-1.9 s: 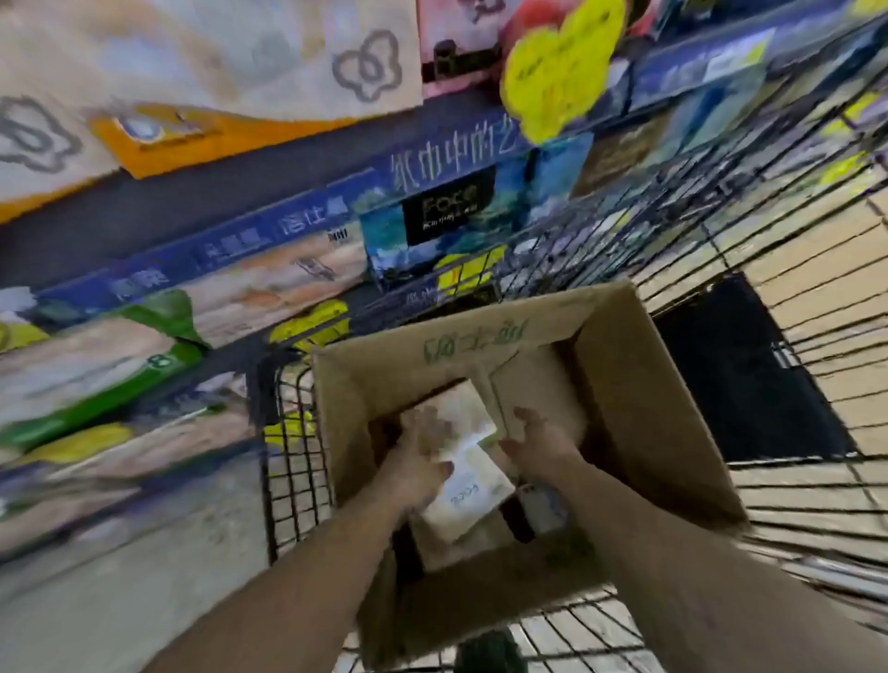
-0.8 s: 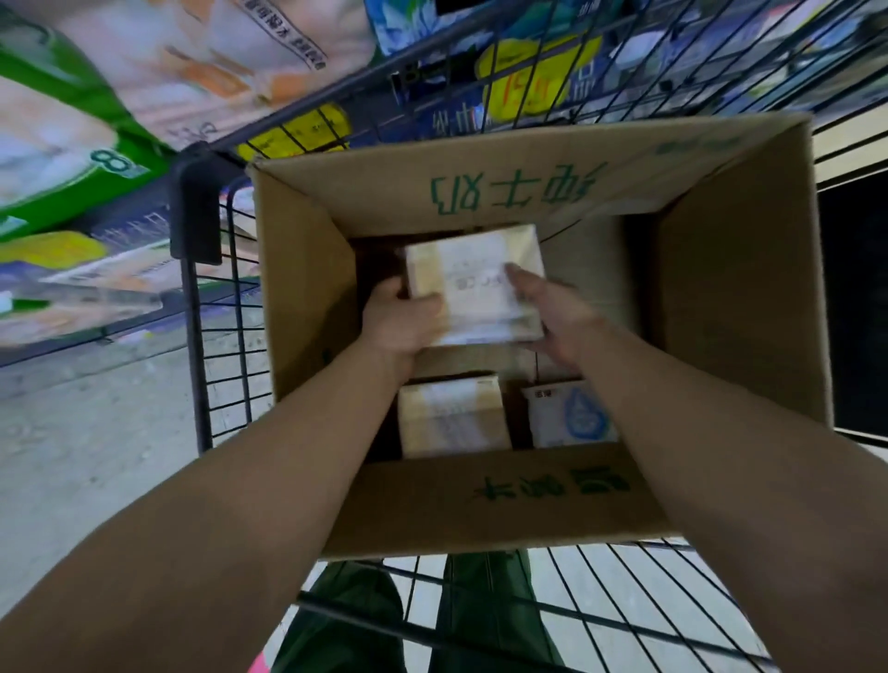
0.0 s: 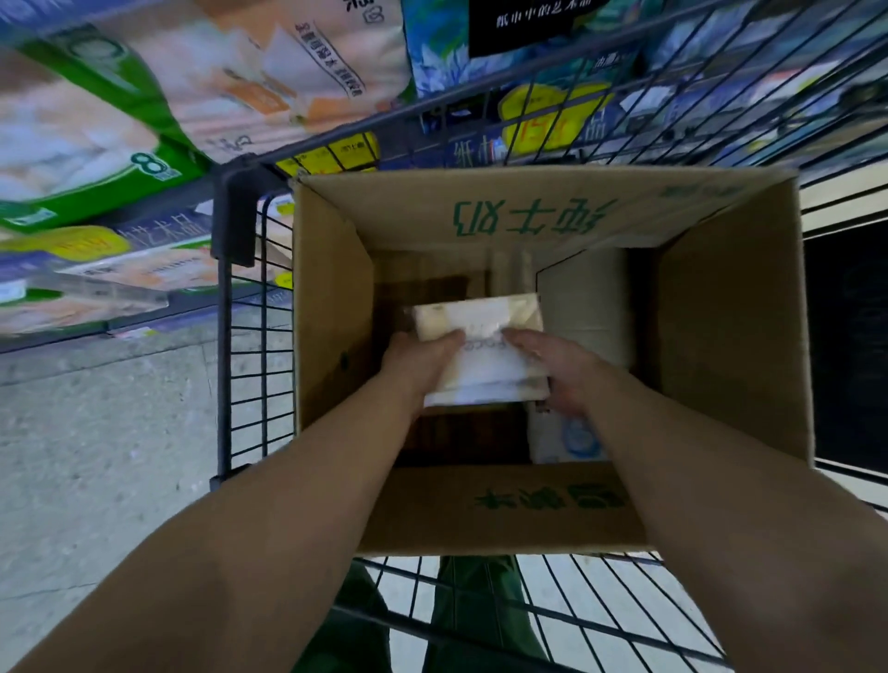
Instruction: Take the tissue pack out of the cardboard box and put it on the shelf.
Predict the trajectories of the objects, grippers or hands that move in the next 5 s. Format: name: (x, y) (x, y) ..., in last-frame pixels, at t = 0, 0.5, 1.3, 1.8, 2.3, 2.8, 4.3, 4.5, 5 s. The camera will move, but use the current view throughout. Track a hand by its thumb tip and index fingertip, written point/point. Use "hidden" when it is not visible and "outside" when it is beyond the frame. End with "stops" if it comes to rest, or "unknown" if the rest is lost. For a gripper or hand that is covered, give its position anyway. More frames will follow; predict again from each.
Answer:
stack of cream and white Face tissue packs: (480, 350) (392, 351) hidden hidden hidden hidden hidden hidden hidden
left hand: (469, 326)/(425, 336) (423, 312)/(421, 298) unknown
right hand: (499, 335)/(493, 345) (503, 294)/(472, 301) unknown

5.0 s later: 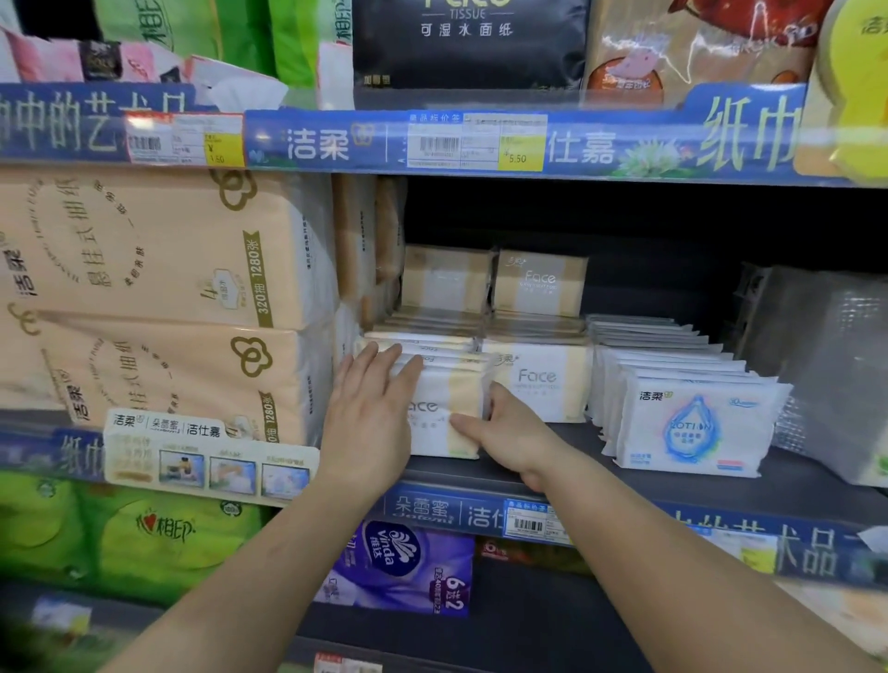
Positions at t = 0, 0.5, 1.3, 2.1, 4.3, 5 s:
stack of cream and white Face tissue packs: (433, 405) (412, 406) (409, 405) (418, 406) stops
left hand: (384, 416)/(405, 361) (384, 427)/(369, 352) (396, 436)/(376, 363) outside outside outside
right hand: (451, 414)/(460, 389) (451, 407)/(480, 375) (423, 416)/(442, 385) outside outside outside

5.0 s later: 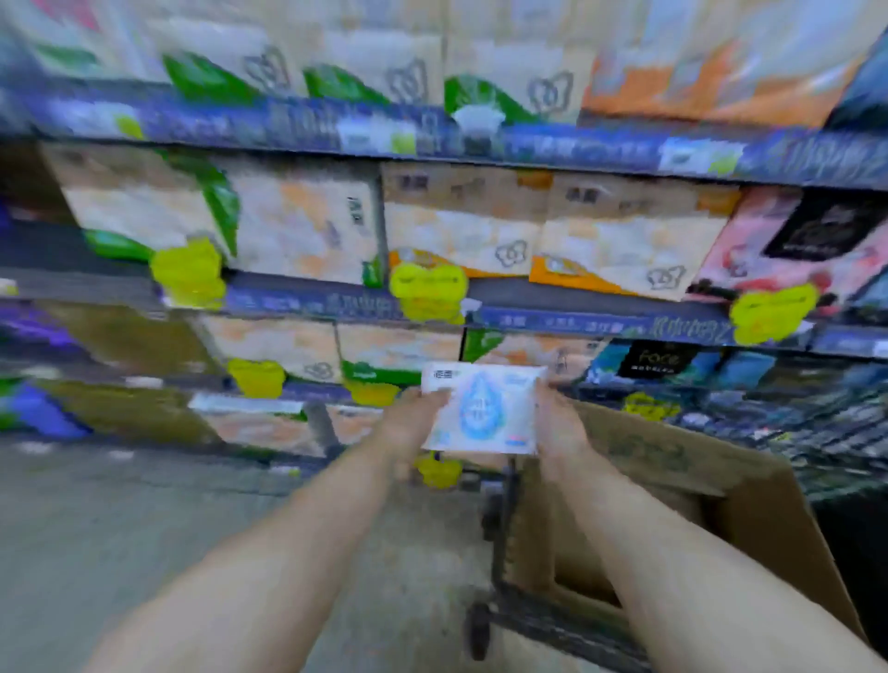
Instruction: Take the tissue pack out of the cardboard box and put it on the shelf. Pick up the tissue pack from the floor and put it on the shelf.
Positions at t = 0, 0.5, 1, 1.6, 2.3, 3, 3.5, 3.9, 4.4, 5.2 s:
white tissue pack with blue water drop: (481, 408) outside outside outside outside hidden hidden hidden hidden hidden
left hand: (452, 402)/(455, 402) outside outside outside outside outside outside outside outside outside
right hand: (540, 386)/(534, 402) outside outside outside outside outside outside outside outside outside

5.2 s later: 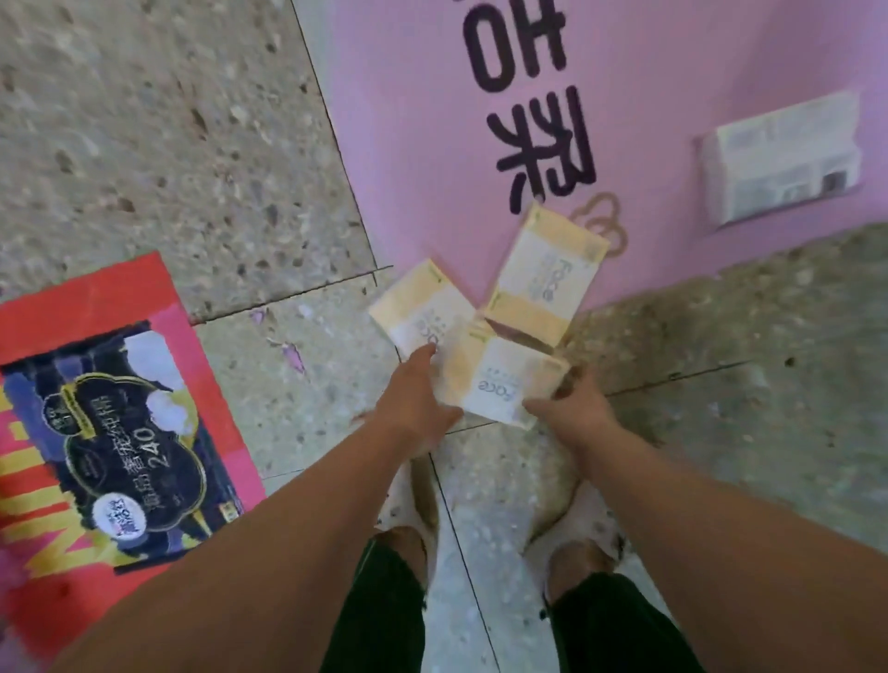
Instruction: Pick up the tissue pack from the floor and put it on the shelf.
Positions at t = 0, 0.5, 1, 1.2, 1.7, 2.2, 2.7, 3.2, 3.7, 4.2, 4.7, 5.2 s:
pair of cream and white Face tissue packs: (501, 377) (443, 332) (643, 543) hidden hidden hidden hidden hidden hidden hidden hidden hidden
left hand: (462, 412)/(435, 348) (419, 317)/(396, 273) (509, 627)/(437, 461) unknown
right hand: (522, 409)/(560, 381) (458, 349)/(461, 354) (750, 555)/(682, 520) unknown

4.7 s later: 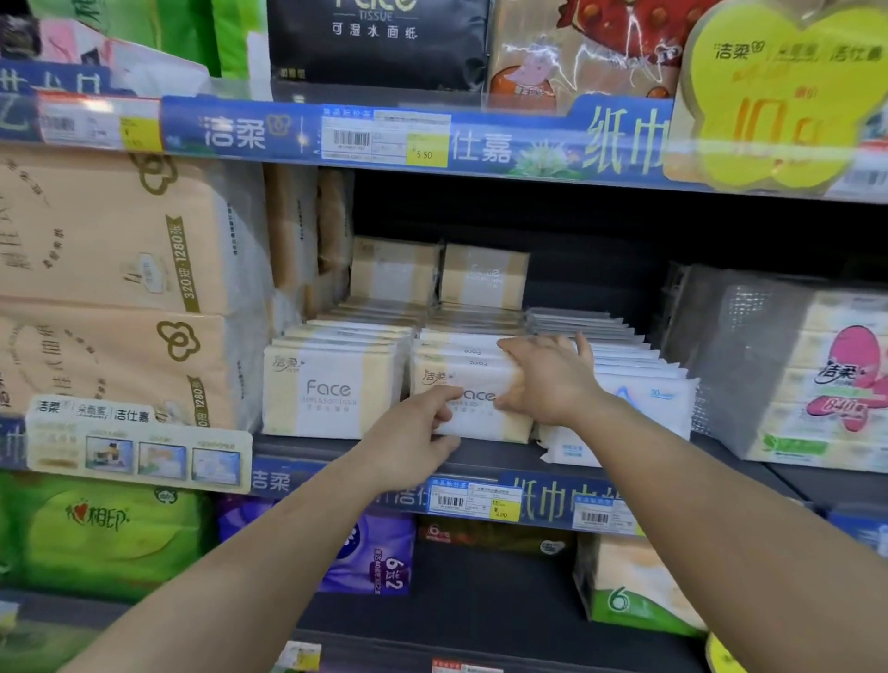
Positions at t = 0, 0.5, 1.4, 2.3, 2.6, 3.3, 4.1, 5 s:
left hand: (459, 436)/(466, 382) (460, 426)/(458, 376) (300, 511)/(274, 451) unknown
right hand: (490, 395)/(496, 333) (476, 418)/(466, 387) (333, 485)/(325, 444) outside outside outside outside outside

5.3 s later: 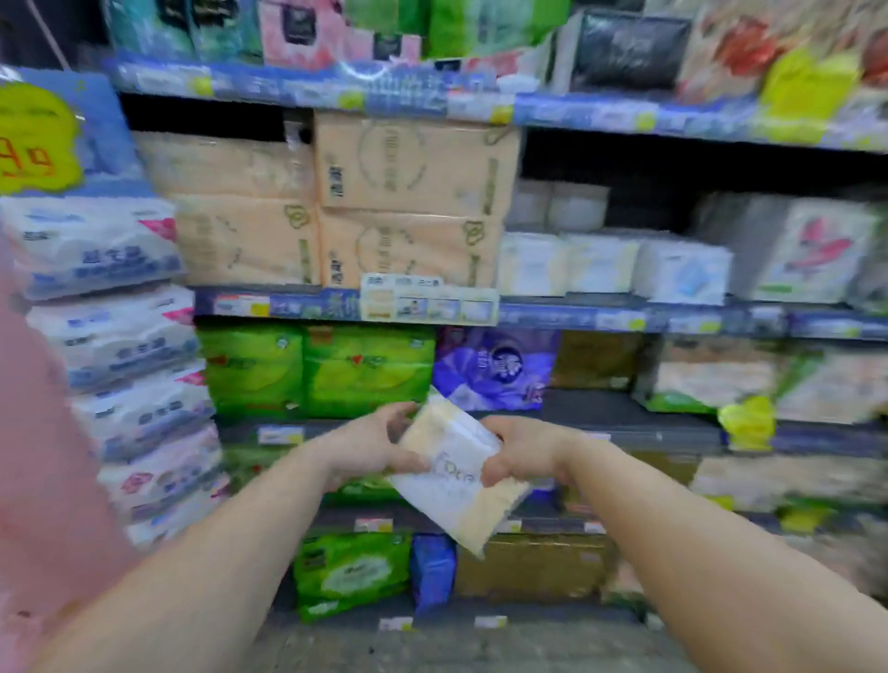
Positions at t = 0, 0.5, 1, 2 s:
cream and white Face tissue pack: (457, 469) (605, 372) (612, 256) (609, 272)
cream and white Face tissue pack: (462, 472) (609, 368) (613, 249) (609, 249)
left hand: (436, 470)/(423, 415) (595, 371)/(581, 356) (599, 255)/(591, 248) (583, 289)/(567, 295)
right hand: (483, 483)/(471, 457) (654, 400)/(657, 387) (642, 273)/(640, 273) (632, 292)/(621, 294)

